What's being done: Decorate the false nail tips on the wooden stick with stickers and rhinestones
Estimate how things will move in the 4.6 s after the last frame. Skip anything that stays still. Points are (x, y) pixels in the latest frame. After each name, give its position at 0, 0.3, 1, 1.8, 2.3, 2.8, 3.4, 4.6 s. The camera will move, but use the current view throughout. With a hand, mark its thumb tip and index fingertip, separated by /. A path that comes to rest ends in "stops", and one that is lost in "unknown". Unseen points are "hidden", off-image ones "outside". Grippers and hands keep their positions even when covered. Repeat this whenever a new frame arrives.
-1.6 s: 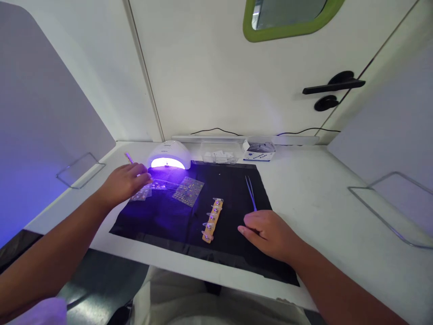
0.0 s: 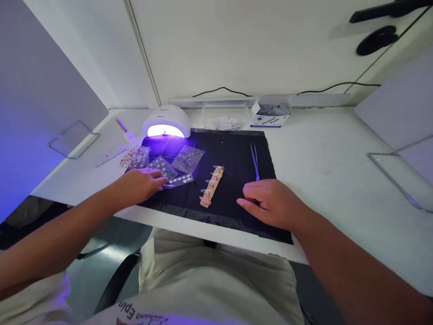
clear strip of colorful flower stickers: (179, 181) (180, 177) (216, 164) (246, 158) (246, 156) (250, 159) (251, 159) (255, 172)
teal flower sticker: hidden hidden hidden (255, 178) (243, 175) (239, 171) (234, 165) (235, 173)
left hand: (161, 186)/(166, 186) (159, 183)/(163, 186) (204, 163)/(210, 155) (207, 130)/(208, 117) (238, 178)/(242, 166) (233, 170)/(243, 154) (230, 167)/(229, 157) (232, 174)/(231, 165)
right hand: (238, 198)/(259, 206) (239, 197)/(259, 206) (257, 156)/(247, 132) (247, 157)/(246, 174) (247, 156)/(240, 175) (244, 162)/(241, 170) (249, 163)/(244, 170) (241, 176)/(245, 177)

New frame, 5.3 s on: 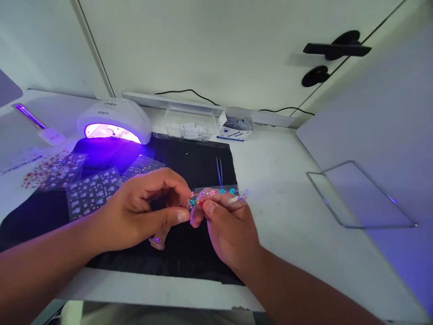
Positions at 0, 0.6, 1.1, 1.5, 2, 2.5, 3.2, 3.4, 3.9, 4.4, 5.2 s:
clear strip of colorful flower stickers: (216, 195) (217, 194) (217, 195) (219, 193) (221, 196) (218, 196) (219, 198) (219, 202) (217, 205) (218, 207) (212, 202)
left hand: (189, 214)/(189, 207) (189, 207)/(195, 202) (187, 212)/(194, 206) (187, 209)/(199, 205) (186, 205)/(198, 201) (182, 200)/(192, 200) (183, 199)/(194, 197) (185, 201)/(199, 200) (185, 202)/(193, 208) (184, 202)/(196, 203) (184, 200)/(186, 207)
right hand: (199, 199)/(199, 207) (212, 191)/(198, 202) (213, 188)/(195, 212) (214, 189)/(195, 215) (212, 191)/(194, 216) (211, 191)/(190, 215) (207, 197)/(190, 218) (207, 205)/(191, 226) (206, 202)/(191, 228) (205, 206)/(190, 225) (202, 197)/(194, 222)

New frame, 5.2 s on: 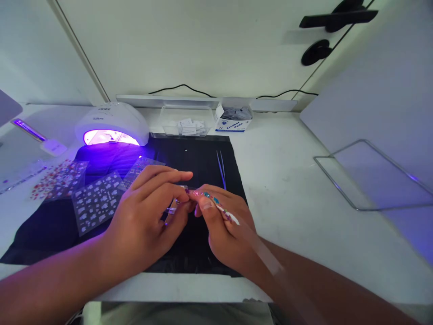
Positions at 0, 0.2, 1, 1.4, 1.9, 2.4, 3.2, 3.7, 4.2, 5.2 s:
clear strip of colorful flower stickers: (210, 198) (213, 191) (212, 175) (208, 172) (210, 175) (209, 177) (217, 160) (214, 164) stops
teal flower sticker: hidden hidden (193, 196) (196, 205) (199, 213) hidden hidden (185, 194) (186, 195) (188, 197)
pink flower sticker: hidden hidden hidden hidden hidden (199, 210) (187, 187) (189, 189) (191, 192) (197, 199)
left hand: (184, 198)/(186, 204) (183, 201)/(189, 210) (195, 199)/(195, 196) (198, 208)/(199, 205) (199, 213)/(196, 214) (195, 212)/(194, 210) (188, 192)/(182, 189) (189, 199)/(189, 195) (181, 212)/(190, 202) (192, 201)/(190, 203)
right hand: (201, 193)/(195, 219) (200, 188)/(195, 217) (190, 214)/(198, 212) (200, 190)/(202, 205) (201, 194)/(205, 212) (204, 192)/(207, 210) (220, 167)/(221, 178) (205, 186)/(205, 184) (191, 210)/(190, 214) (203, 203)/(194, 198)

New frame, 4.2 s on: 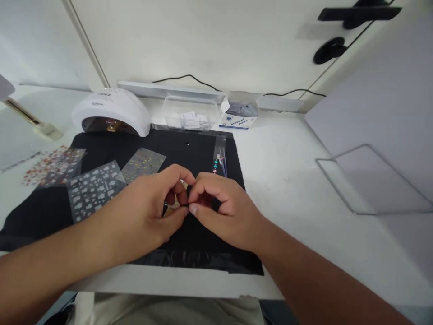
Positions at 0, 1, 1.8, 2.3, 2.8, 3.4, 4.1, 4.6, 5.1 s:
teal flower sticker: (190, 189) (192, 191) (192, 199) (189, 205) (187, 210) (183, 172) (196, 199) (192, 196) (196, 185)
pink flower sticker: (196, 187) (201, 194) hidden hidden hidden hidden hidden hidden (213, 168)
left hand: (183, 207)/(193, 197) (197, 195)/(193, 198) (193, 200)/(191, 207) (190, 209)/(188, 219) (187, 211)/(181, 223) (175, 179)/(185, 176) (187, 206)/(194, 210) (183, 200)/(194, 201) (191, 189)/(190, 180)
right hand: (193, 205)/(193, 209) (208, 198)/(199, 193) (190, 201)/(200, 204) (189, 205)/(197, 213) (193, 210)/(193, 221) (217, 173)/(213, 178) (202, 198)/(212, 184) (198, 197)/(210, 180) (200, 194)/(209, 169)

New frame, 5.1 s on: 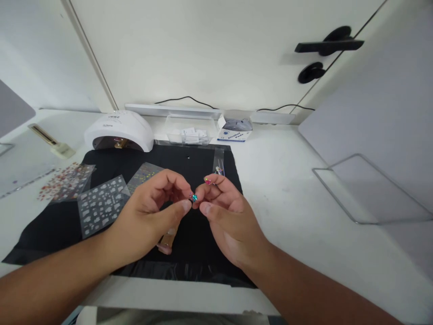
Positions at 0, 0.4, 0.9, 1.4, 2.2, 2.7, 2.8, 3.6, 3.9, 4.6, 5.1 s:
teal flower sticker: (194, 198) (186, 189) (174, 184) (178, 197) (178, 200) (181, 204) (181, 204) (185, 205) (183, 203) stops
pink flower sticker: (208, 182) (212, 172) (195, 177) (188, 181) (187, 183) (187, 184) (187, 183) (192, 182) (194, 181) (198, 181) (201, 176)
left hand: (189, 201)/(188, 193) (183, 190)/(180, 183) (173, 183)/(172, 186) (175, 193)/(177, 199) (174, 196)/(177, 200) (174, 198)/(182, 200) (174, 198)/(182, 200) (183, 201)/(184, 200) (177, 197)/(182, 194) (179, 198)/(181, 199) (179, 199)/(178, 198)
right hand: (197, 206)/(206, 183) (201, 198)/(211, 175) (195, 202)/(192, 181) (189, 206)/(185, 186) (188, 206)/(183, 187) (189, 207)/(184, 185) (191, 206)/(184, 185) (189, 206)/(191, 185) (188, 202)/(192, 183) (186, 197)/(194, 181) (193, 195)/(199, 176)

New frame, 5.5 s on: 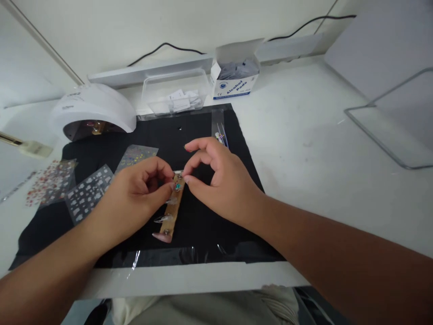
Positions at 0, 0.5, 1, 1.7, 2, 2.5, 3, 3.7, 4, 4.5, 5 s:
pink flower sticker: (187, 149) (182, 154) (181, 154) (181, 154) (182, 152) (182, 150) (182, 152) (183, 155) (181, 156) (178, 155) (187, 146)
left hand: (173, 183)/(171, 183) (172, 184)/(171, 185) (173, 182)/(171, 183) (170, 182)/(170, 182) (166, 181)/(176, 181) (172, 180)/(172, 188) (170, 177)/(170, 187) stops
right hand: (190, 175)/(183, 153) (188, 178)/(179, 158) (185, 179)/(178, 157) (183, 180)/(177, 156) (183, 179)/(179, 156) (184, 178)/(182, 155) (188, 179)/(181, 156) (183, 178)/(180, 156) (183, 182)/(179, 157) (178, 181)/(177, 156) (185, 173)/(184, 149)

